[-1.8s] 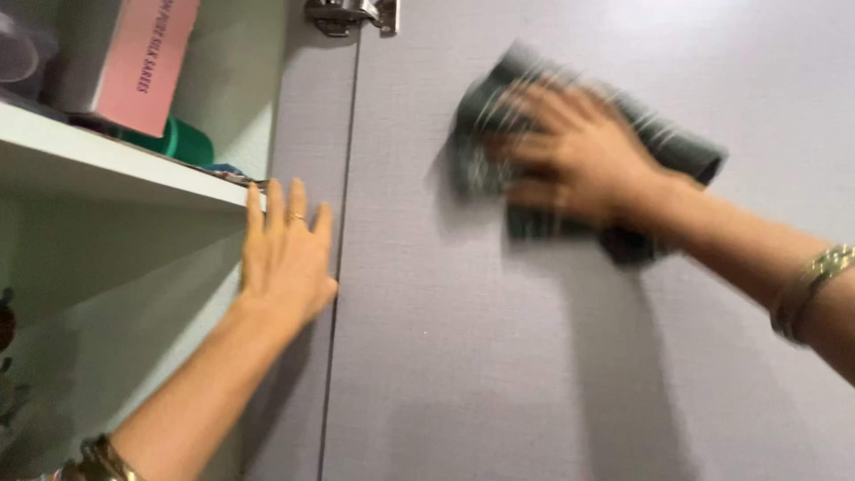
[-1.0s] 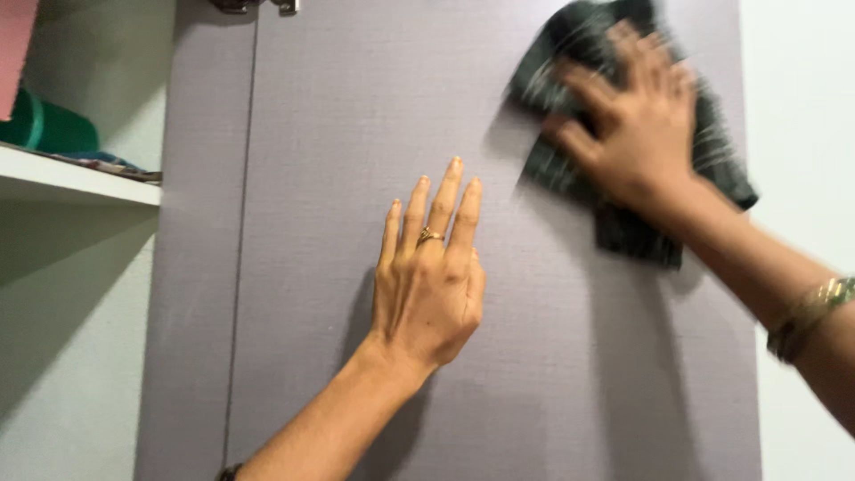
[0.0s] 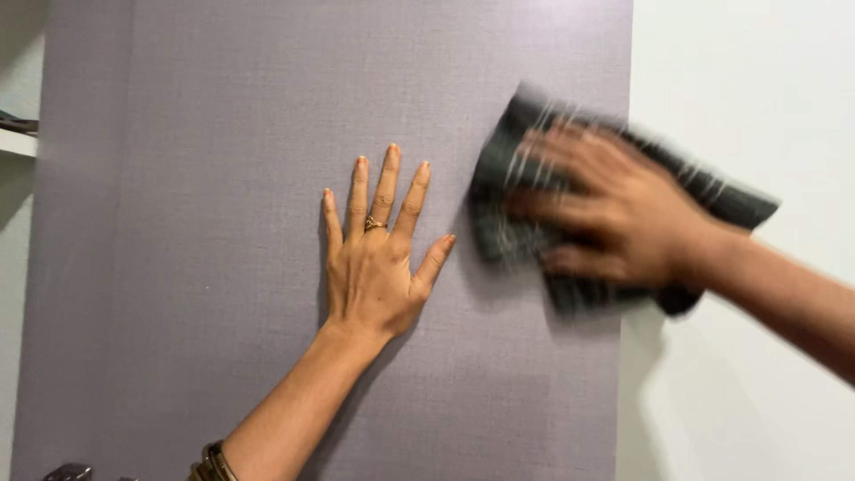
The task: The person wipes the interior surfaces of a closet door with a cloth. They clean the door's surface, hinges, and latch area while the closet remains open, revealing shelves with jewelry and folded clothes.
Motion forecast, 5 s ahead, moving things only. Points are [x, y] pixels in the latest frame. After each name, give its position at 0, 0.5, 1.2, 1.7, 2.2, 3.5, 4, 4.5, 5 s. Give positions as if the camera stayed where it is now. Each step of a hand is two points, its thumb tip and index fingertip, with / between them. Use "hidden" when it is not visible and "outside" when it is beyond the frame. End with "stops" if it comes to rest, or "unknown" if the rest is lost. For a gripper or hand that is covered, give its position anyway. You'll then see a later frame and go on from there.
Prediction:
dark green plaid cloth: [601, 203] [578, 370] [423, 328] [281, 311] [231, 228] [151, 305] outside outside [212, 431]
left hand: [451, 240]/[426, 168] [392, 308]/[363, 234] [254, 427]/[218, 300] [142, 478]/[136, 363] outside/[92, 391] outside outside outside outside/[44, 467]
right hand: [551, 264]/[521, 208] [549, 455]/[498, 406] [396, 400]/[339, 361] [238, 373]/[193, 321] [142, 287]/[136, 219] [75, 350]/[56, 298] outside outside unknown

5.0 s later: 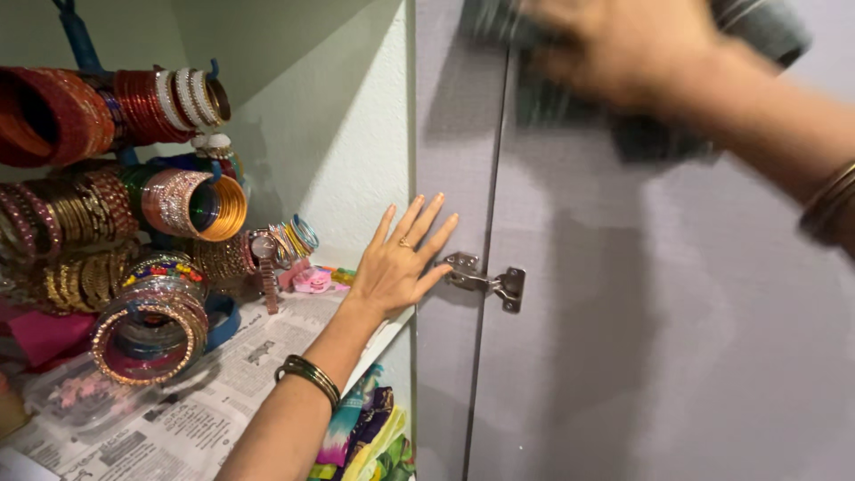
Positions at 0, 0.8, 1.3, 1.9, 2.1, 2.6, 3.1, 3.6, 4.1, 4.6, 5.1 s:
dark green plaid cloth: [600, 212] [667, 54] outside outside outside outside outside outside outside outside [615, 292]
left hand: [450, 273]/[455, 219] [463, 268]/[464, 214] [466, 248]/[459, 201] [696, 105]/[684, 23] [767, 91]/[731, 9] outside outside outside [839, 332]/[778, 207] [506, 290]/[441, 245] [467, 300]/[434, 248]

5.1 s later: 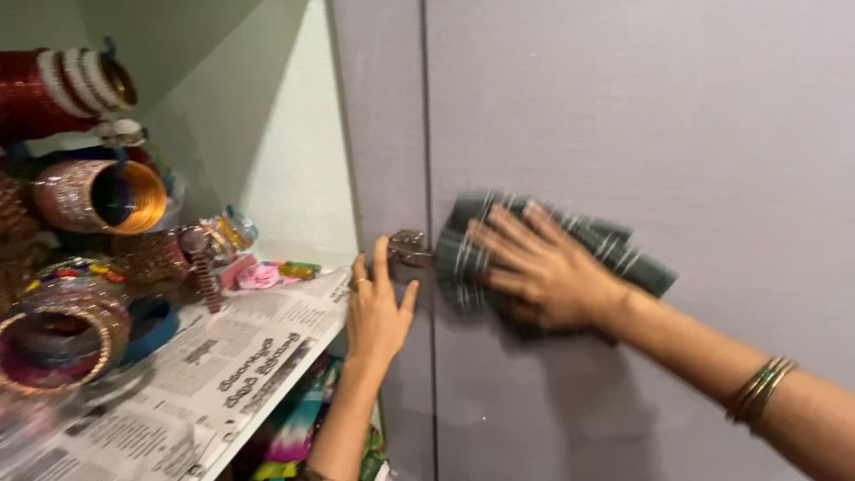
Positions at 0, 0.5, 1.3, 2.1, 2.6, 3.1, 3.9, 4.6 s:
dark green plaid cloth: [541, 263] [518, 268] [502, 301] [475, 396] [494, 410] [527, 314] [602, 375] [760, 397]
left hand: [415, 286]/[378, 240] [406, 299]/[379, 237] [378, 314]/[357, 251] [374, 317]/[360, 251] [376, 321]/[359, 253] [381, 317]/[363, 251] [444, 301]/[451, 249] [585, 340]/[587, 287]
right hand: [503, 308]/[483, 268] [472, 300]/[454, 261] [470, 338]/[442, 302] [451, 416]/[429, 391] [470, 429]/[448, 411] [505, 343]/[491, 318] [583, 397]/[551, 358] [725, 428]/[682, 377]

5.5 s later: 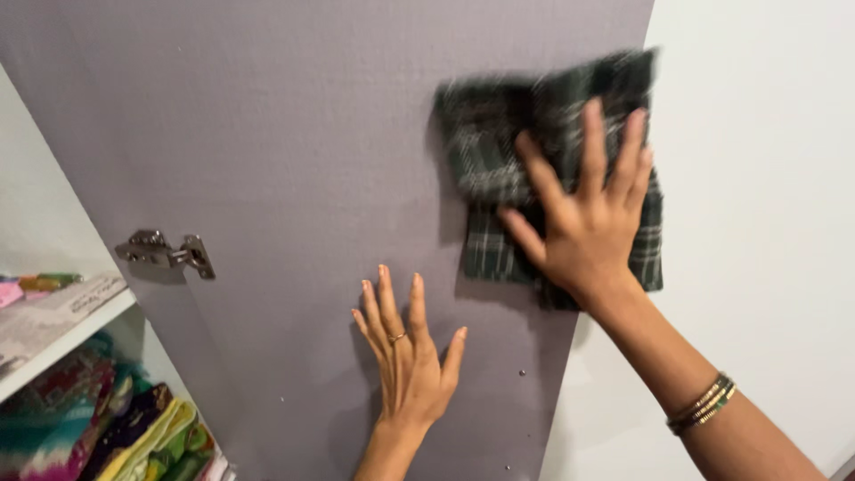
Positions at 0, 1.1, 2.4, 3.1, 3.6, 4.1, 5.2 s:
dark green plaid cloth: [554, 176] [519, 405] [392, 399] [314, 399] [247, 322] [230, 348] [313, 412]
left hand: [459, 330]/[414, 279] [422, 411]/[421, 325] [250, 394]/[200, 353] [220, 415]/[194, 361] [175, 440]/[151, 391] [131, 472]/[119, 425] [188, 455]/[185, 419]
right hand: [503, 221]/[523, 165] [487, 426]/[497, 396] [370, 411]/[367, 394] [284, 432]/[274, 410] [219, 353]/[199, 337] [211, 374]/[197, 359] [295, 437]/[272, 424]

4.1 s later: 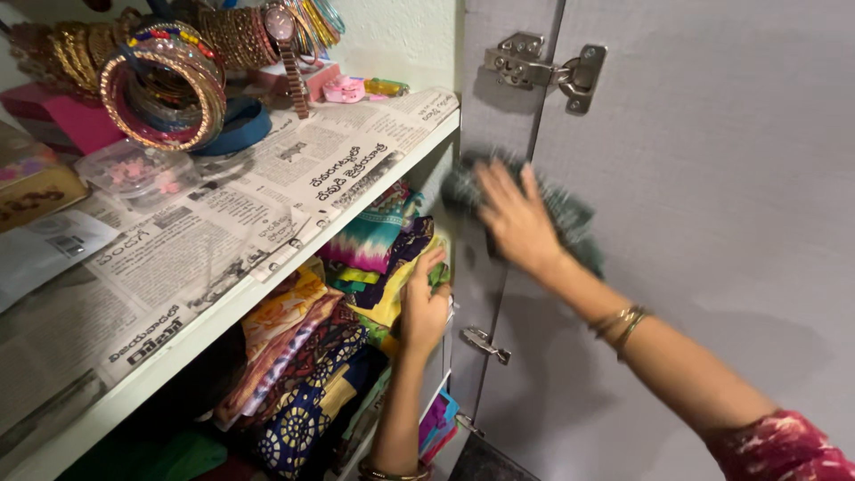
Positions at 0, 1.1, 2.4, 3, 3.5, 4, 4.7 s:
dark green plaid cloth: [521, 211] [585, 296] [796, 305] outside outside [769, 457] [727, 430]
left hand: [445, 289]/[441, 248] [487, 293]/[485, 262] [607, 299]/[603, 266] [777, 330]/[755, 269] [759, 369]/[751, 300] [733, 380]/[730, 302] [632, 337]/[629, 269]
right hand: [499, 230]/[488, 213] [560, 312]/[541, 293] [751, 318]/[767, 315] [846, 325]/outside [819, 390]/outside [731, 468]/[763, 469] [697, 431]/[677, 415]

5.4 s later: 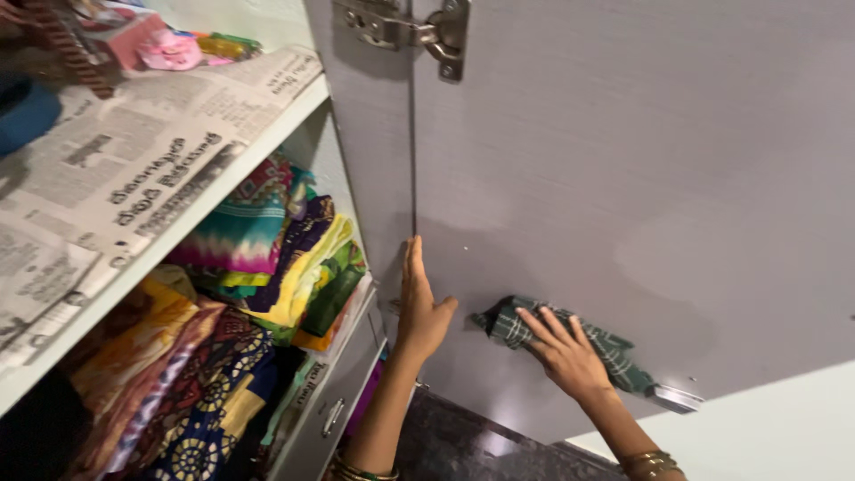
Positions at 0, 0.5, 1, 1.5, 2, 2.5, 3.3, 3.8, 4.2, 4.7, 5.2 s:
dark green plaid cloth: [568, 341] [478, 265] [419, 200] [434, 307] [495, 339] [411, 390] outside outside outside outside [510, 370]
left hand: [448, 296]/[412, 233] [405, 279]/[375, 221] [363, 291]/[348, 245] [356, 308]/[348, 269] [391, 324]/[383, 290] [287, 474]/[257, 456] outside outside unknown
right hand: [539, 352]/[525, 330] [456, 286]/[456, 272] [404, 222]/[383, 211] [416, 319]/[406, 301] [471, 355]/[462, 341] [417, 362]/[392, 352] outside outside outside outside [516, 359]/[493, 321]

